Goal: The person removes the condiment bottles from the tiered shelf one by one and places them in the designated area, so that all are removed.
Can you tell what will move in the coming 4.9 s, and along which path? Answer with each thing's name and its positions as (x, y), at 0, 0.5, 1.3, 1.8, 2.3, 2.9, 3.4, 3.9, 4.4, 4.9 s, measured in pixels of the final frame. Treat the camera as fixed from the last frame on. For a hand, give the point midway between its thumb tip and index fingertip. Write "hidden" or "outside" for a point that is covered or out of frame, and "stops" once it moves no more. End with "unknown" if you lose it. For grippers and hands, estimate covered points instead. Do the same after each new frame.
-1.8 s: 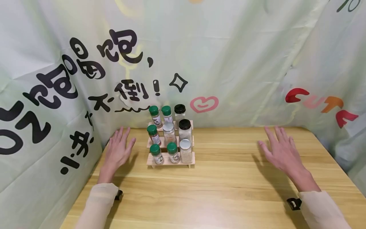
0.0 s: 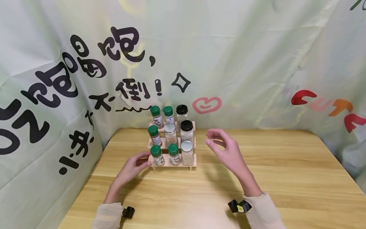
small silver-lidded spice jar: (188, 153) (188, 153) (187, 154) (190, 155) (202, 150) (209, 142) (208, 134) stops
right hand: (210, 138) (196, 146) (190, 150) (192, 151) (206, 145) (214, 135) (213, 128) (213, 126) (213, 126) (218, 120)

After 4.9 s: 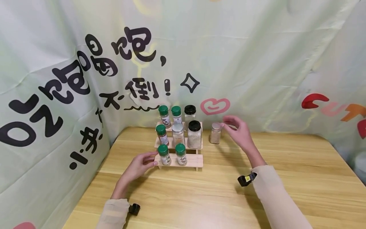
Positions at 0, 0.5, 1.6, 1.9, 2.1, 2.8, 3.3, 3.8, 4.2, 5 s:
green-capped spice bottle: (181, 154) (181, 154) (181, 154) (181, 155) (181, 154) (184, 154) (203, 144) (225, 136) (232, 135) (234, 134)
right hand: (226, 121) (227, 125) (188, 148) (183, 151) (182, 150) (186, 149) (207, 138) (231, 129) (236, 128) (238, 128)

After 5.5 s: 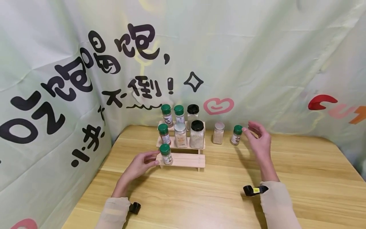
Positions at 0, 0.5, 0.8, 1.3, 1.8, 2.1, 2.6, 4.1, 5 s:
green-capped spice bottle: (166, 155) (166, 155) (166, 155) (166, 155) (166, 155) (166, 154) (166, 154) (219, 140) (255, 134)
right hand: (250, 125) (239, 124) (224, 128) (195, 143) (173, 150) (167, 150) (166, 150) (224, 133) (261, 128)

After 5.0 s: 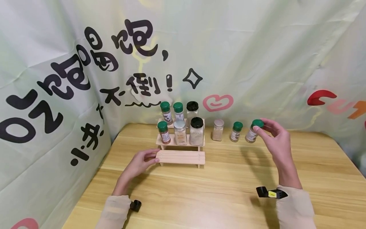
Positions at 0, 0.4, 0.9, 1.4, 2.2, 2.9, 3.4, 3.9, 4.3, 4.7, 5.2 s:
black-lidded glass spice jar: (197, 131) (197, 131) (197, 131) (197, 131) (197, 131) (197, 131) (197, 131) (197, 131) (197, 131) (199, 133) (212, 137)
right hand: (261, 125) (263, 125) (263, 126) (264, 126) (263, 119) (232, 125) (206, 125) (200, 124) (200, 125) (202, 127) (218, 131)

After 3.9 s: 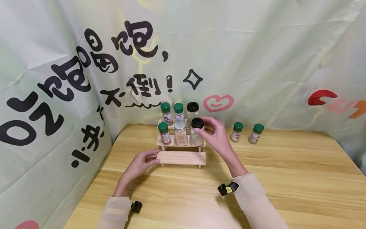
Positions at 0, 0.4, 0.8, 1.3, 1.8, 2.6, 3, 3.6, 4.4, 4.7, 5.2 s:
black-lidded glass spice jar: (197, 132) (198, 132) (200, 134) (212, 138) (218, 141) (218, 145) stops
right hand: (201, 125) (200, 126) (203, 127) (218, 132) (223, 136) (224, 139) (224, 139) (225, 131) (196, 130) (190, 129) (183, 127)

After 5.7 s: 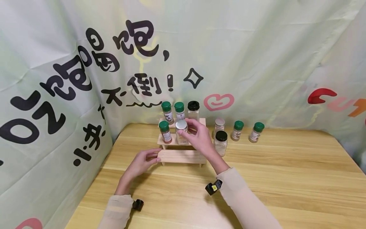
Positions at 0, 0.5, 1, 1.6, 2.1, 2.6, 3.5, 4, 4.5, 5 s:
silver-lidded labeled spice jar: (182, 132) (187, 135) (200, 141) (221, 146) (237, 143) (242, 143) (242, 146) stops
right hand: (184, 126) (188, 129) (203, 135) (225, 140) (242, 137) (248, 137) (247, 140) (248, 136) (226, 136) (189, 131)

